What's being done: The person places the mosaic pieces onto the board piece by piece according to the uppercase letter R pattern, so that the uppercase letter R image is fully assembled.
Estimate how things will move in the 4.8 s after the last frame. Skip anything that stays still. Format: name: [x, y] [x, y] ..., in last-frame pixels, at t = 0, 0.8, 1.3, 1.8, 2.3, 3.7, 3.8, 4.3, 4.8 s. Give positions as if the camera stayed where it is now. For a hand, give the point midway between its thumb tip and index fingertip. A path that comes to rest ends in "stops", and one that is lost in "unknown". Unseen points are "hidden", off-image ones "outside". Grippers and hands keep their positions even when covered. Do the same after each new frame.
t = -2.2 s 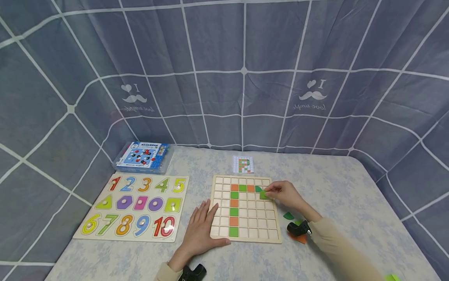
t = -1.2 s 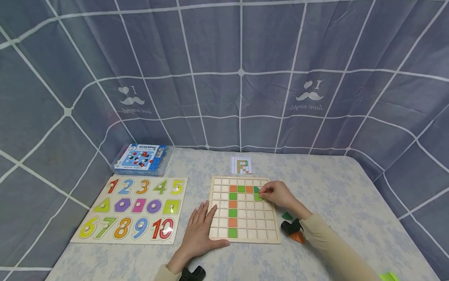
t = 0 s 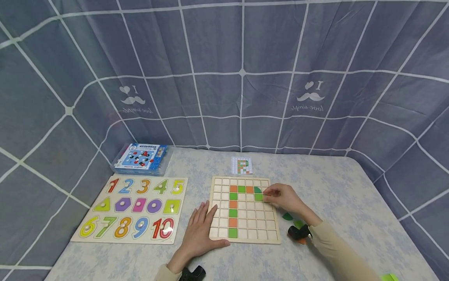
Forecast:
dark green quarter-circle tile: [287, 216] [287, 216] [287, 217] [286, 215] [286, 214] [260, 205] stops
right hand: [261, 198] [277, 207] [280, 212] [283, 215] [283, 216] [258, 205] stops

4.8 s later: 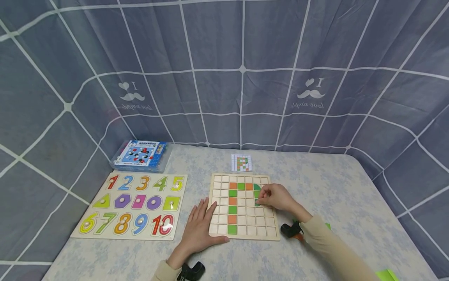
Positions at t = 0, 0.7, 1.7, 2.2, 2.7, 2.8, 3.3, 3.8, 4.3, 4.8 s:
orange square tile: [291, 231] [291, 231] [291, 231] [290, 231] [290, 230] [291, 231] [291, 230] [286, 221] [258, 201] [251, 202]
right hand: [256, 202] [265, 202] [284, 219] [284, 226] [285, 229] [285, 229] [287, 231] [280, 224] [256, 204] [248, 201]

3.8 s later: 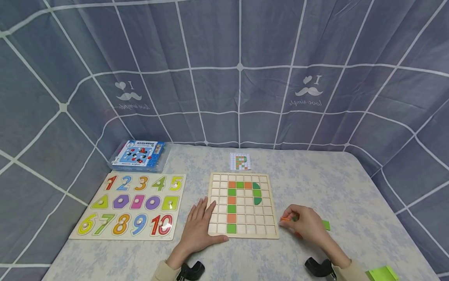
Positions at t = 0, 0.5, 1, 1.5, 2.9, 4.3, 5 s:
orange square tile: [286, 219] [257, 200] [250, 200] stops
right hand: [279, 222] [255, 203] [247, 200] [246, 200] [253, 198] [300, 213] [295, 220]

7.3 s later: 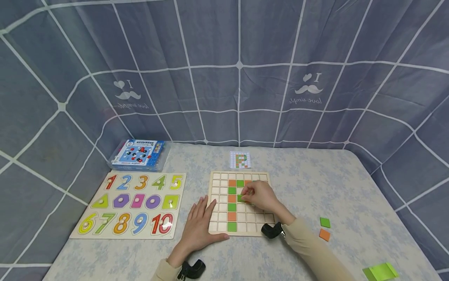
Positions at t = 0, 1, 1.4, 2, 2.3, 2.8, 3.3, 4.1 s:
right hand: [240, 198] [240, 199] [239, 200] [259, 199] [277, 203] [295, 216] [295, 226] [295, 231]

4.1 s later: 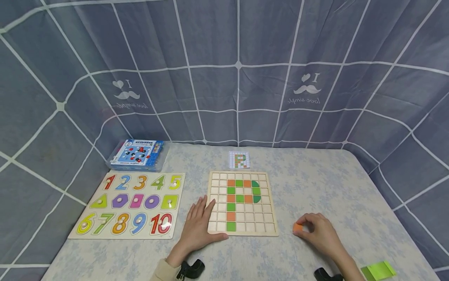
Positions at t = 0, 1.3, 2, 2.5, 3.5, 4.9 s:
orange square tile: [298, 228] [245, 207] [240, 207] stops
right hand: [294, 230] [242, 208] [238, 207] [237, 206] [242, 205] [318, 208]

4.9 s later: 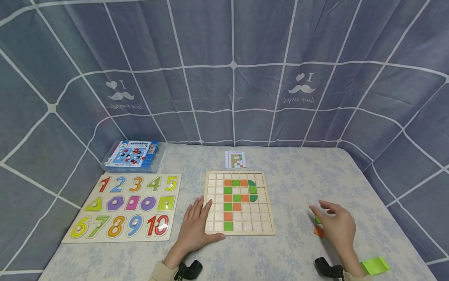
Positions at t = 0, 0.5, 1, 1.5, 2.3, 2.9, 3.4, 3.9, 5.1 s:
light green square tile: [318, 220] [318, 220] hidden hidden [319, 215] [298, 207] [257, 209] [247, 215] [246, 216]
right hand: [313, 206] [317, 214] [318, 216] [316, 216] [315, 217] [292, 208] [253, 211] [243, 215] [243, 217]

